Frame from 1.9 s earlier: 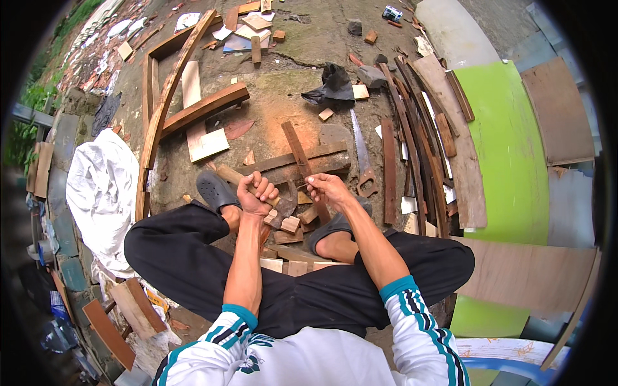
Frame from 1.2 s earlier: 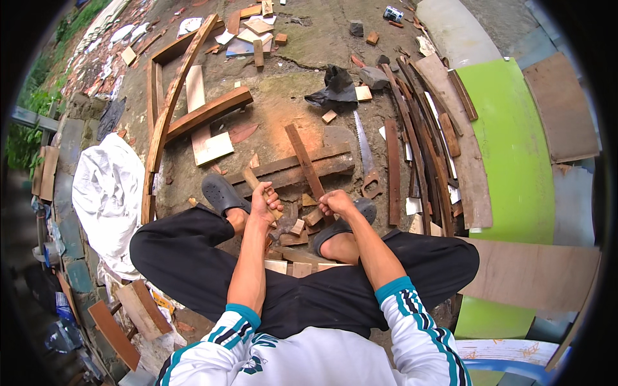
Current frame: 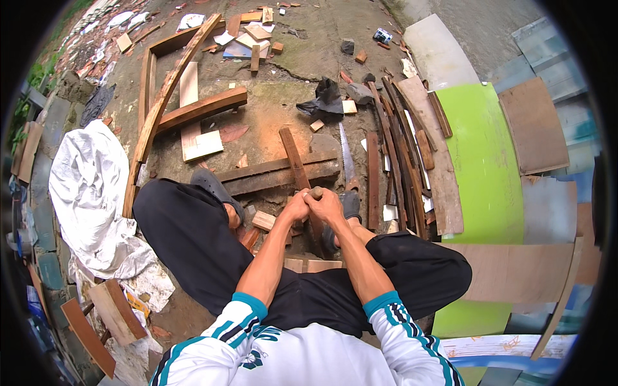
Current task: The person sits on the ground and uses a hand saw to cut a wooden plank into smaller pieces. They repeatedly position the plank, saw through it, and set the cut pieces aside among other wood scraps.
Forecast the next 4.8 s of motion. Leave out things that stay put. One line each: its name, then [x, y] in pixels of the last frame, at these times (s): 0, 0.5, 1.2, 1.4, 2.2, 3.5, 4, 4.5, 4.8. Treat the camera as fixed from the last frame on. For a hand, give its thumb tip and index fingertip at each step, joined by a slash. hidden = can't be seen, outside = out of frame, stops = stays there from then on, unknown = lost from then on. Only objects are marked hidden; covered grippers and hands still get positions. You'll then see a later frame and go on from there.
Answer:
claw hammer with wooden handle: [315, 198] [335, 183] stops
short flat wooden plank: [301, 181] [301, 181] [313, 187] [317, 186] [271, 166] [275, 174] [241, 152] [253, 127] [248, 120]
left hand: [317, 205]/[316, 196] [279, 181]/[278, 183] [293, 165]/[298, 187] [291, 169]/[303, 189] [236, 165]/[262, 167] [170, 155]/[181, 166] [184, 108]/[186, 123] [224, 156]/[214, 148] [190, 150]/[175, 146]
right hand: [306, 195]/[314, 194] [343, 178]/[344, 180] [335, 190]/[346, 193] [324, 199]/[338, 204] [290, 237]/[300, 219] [327, 179]/[345, 164] [299, 205]/[307, 201] [281, 186]/[293, 189] [282, 182]/[297, 187]

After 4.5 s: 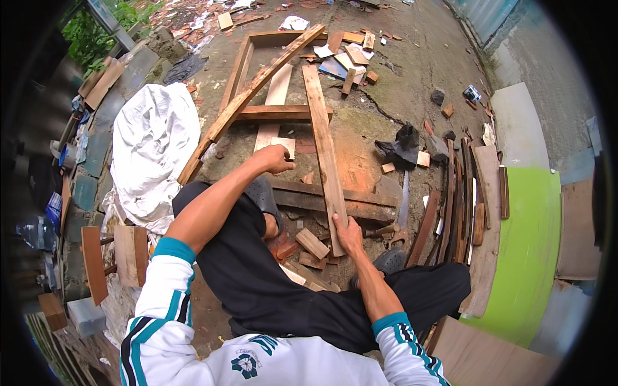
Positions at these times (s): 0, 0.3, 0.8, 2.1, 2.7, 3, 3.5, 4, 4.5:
short flat wooden plank: [326, 158] [327, 153] [319, 144] [301, 61] [316, 68] stops
long notched wooden beam with white line: [242, 97] [242, 97] [248, 90] [226, 106] [250, 118] [273, 113] [312, 111] [322, 108] [298, 156]
left hand: [291, 168]/[282, 156] [259, 149]/[246, 139] [227, 142]/[206, 136] [239, 169]/[229, 168] [269, 169]/[262, 171] [298, 163]/[286, 161] [306, 152]/[317, 148] [264, 98]/[309, 99] [233, 143]/[281, 123]
right hand: [333, 214]/[343, 220] [336, 210]/[348, 219] [338, 213]/[347, 221] [313, 106]/[323, 119] [285, 199]/[285, 208] [291, 221]/[309, 214] [327, 225]/[340, 218] [371, 235]/[385, 227] [399, 223]/[414, 216]

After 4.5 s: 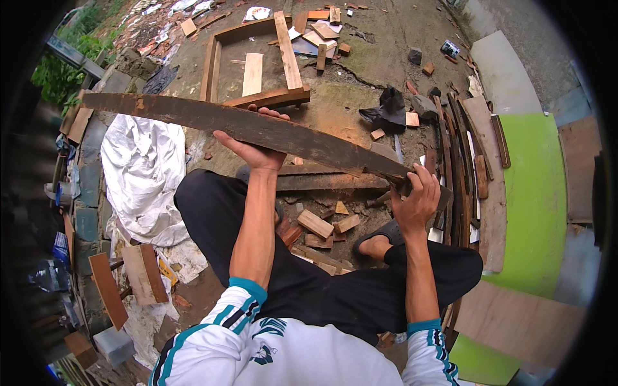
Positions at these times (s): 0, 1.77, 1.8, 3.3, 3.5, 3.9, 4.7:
long notched wooden beam with white line: [275, 133] [269, 148] [275, 151] [302, 136] [299, 141] [294, 141] [338, 137]
left hand: [211, 136]/[254, 106] [218, 149]/[250, 123] [221, 149]/[252, 125] [305, 147]/[312, 135] [302, 152]/[314, 138] [268, 156]/[295, 129] [302, 156]/[279, 124]
right hand: [397, 184]/[410, 173] [350, 174]/[360, 150] [353, 173]/[363, 150] [397, 143]/[415, 126] [397, 141]/[416, 125] [391, 143]/[412, 122] [407, 149]/[425, 121]

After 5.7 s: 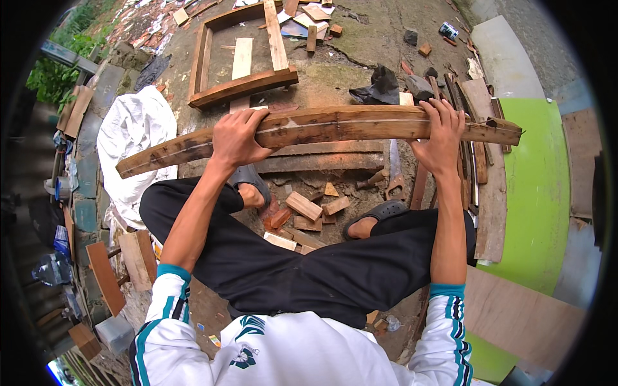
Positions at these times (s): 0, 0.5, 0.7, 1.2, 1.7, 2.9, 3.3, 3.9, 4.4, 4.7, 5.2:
claw hammer with wooden handle: [372, 180] [372, 180] [372, 180] [372, 180] [384, 182] [350, 146] [345, 141] [345, 165] [341, 206] [342, 205] [347, 204]
long notched wooden beam with white line: [326, 124] [325, 122] [325, 121] [334, 129] [340, 159] [330, 162] [333, 159] [333, 160] [339, 160] [337, 157] [344, 154]
left hand: [274, 142]/[267, 111] [282, 141]/[276, 108] [289, 143]/[281, 111] [308, 150]/[296, 123] [325, 167]/[322, 142] [313, 168]/[309, 142] [315, 165]/[311, 140] [313, 172]/[310, 146] [312, 175]/[309, 144] [314, 160]/[304, 140] [331, 187]/[330, 191]
right hand: [413, 137]/[423, 102] [419, 134]/[439, 98] [437, 139]/[457, 118] [376, 174]/[392, 173] [372, 176]/[381, 179] [341, 135]/[343, 143] [336, 123]/[339, 132] [335, 159]/[339, 167] [333, 196]/[333, 200] [342, 190]/[338, 205] [364, 182]/[357, 198]

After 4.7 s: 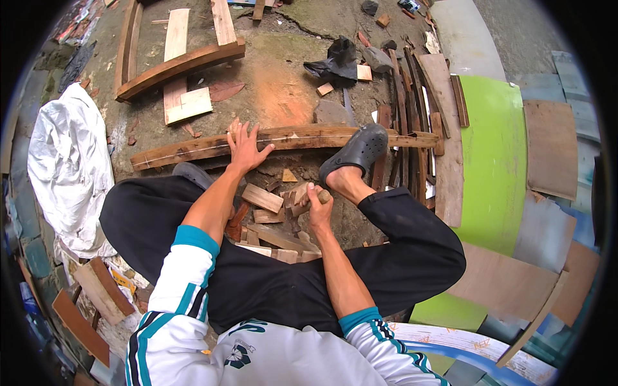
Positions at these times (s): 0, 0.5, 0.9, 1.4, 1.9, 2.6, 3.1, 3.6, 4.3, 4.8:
claw hammer with wooden handle: [311, 198] [321, 201] [324, 196] [343, 205] [360, 192] [351, 191] [342, 192] [336, 195] [331, 200] [329, 198]
long notched wooden beam with white line: [292, 138] [299, 135] [299, 135] [299, 135] [307, 137] [299, 141] [296, 156] [297, 137] stops
left hand: [270, 147]/[256, 125] [292, 175]/[290, 179] [281, 192]/[285, 190] [299, 160]/[294, 161] [307, 169]/[318, 142] [298, 149]/[282, 128] [284, 164]/[283, 146] [290, 133]/[283, 122] [271, 146]/[272, 128] [270, 151]/[269, 129]
right hand: [311, 183]/[307, 199] [339, 175]/[331, 193] [334, 174]/[328, 192] [331, 188]/[332, 206] [347, 181]/[349, 196] [336, 182]/[341, 196] [326, 188]/[336, 198] [321, 194]/[330, 198] [315, 200]/[324, 202] [314, 199]/[321, 201]

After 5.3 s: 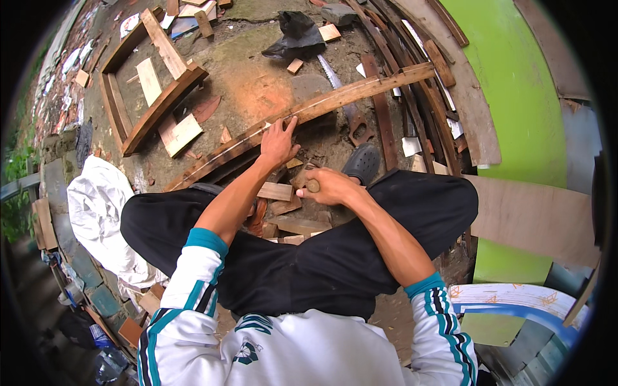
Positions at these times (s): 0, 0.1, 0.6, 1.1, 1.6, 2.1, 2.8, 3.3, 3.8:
claw hammer with wooden handle: [311, 183] [312, 186] [313, 188] [317, 195] [316, 195] [304, 201] [332, 171] [348, 185] [333, 186]
long notched wooden beam with white line: [295, 116] [296, 116] [297, 116] [297, 117] [300, 114] [299, 113] [316, 104] [310, 107] [301, 107]
left hand: [297, 148]/[295, 118] [301, 149]/[298, 118] [310, 148]/[297, 121] [311, 159]/[294, 138] [311, 150]/[295, 123] [313, 144]/[292, 122] [312, 143]/[291, 117] [308, 148]/[293, 121] [293, 153]/[276, 131]
right hand: [298, 196]/[308, 185] [300, 198]/[308, 186] [303, 204]/[307, 188] [305, 210]/[313, 196] [304, 210]/[314, 195] [295, 217]/[301, 201] [317, 171]/[325, 165] [342, 179]/[345, 182] [329, 179]/[335, 189]

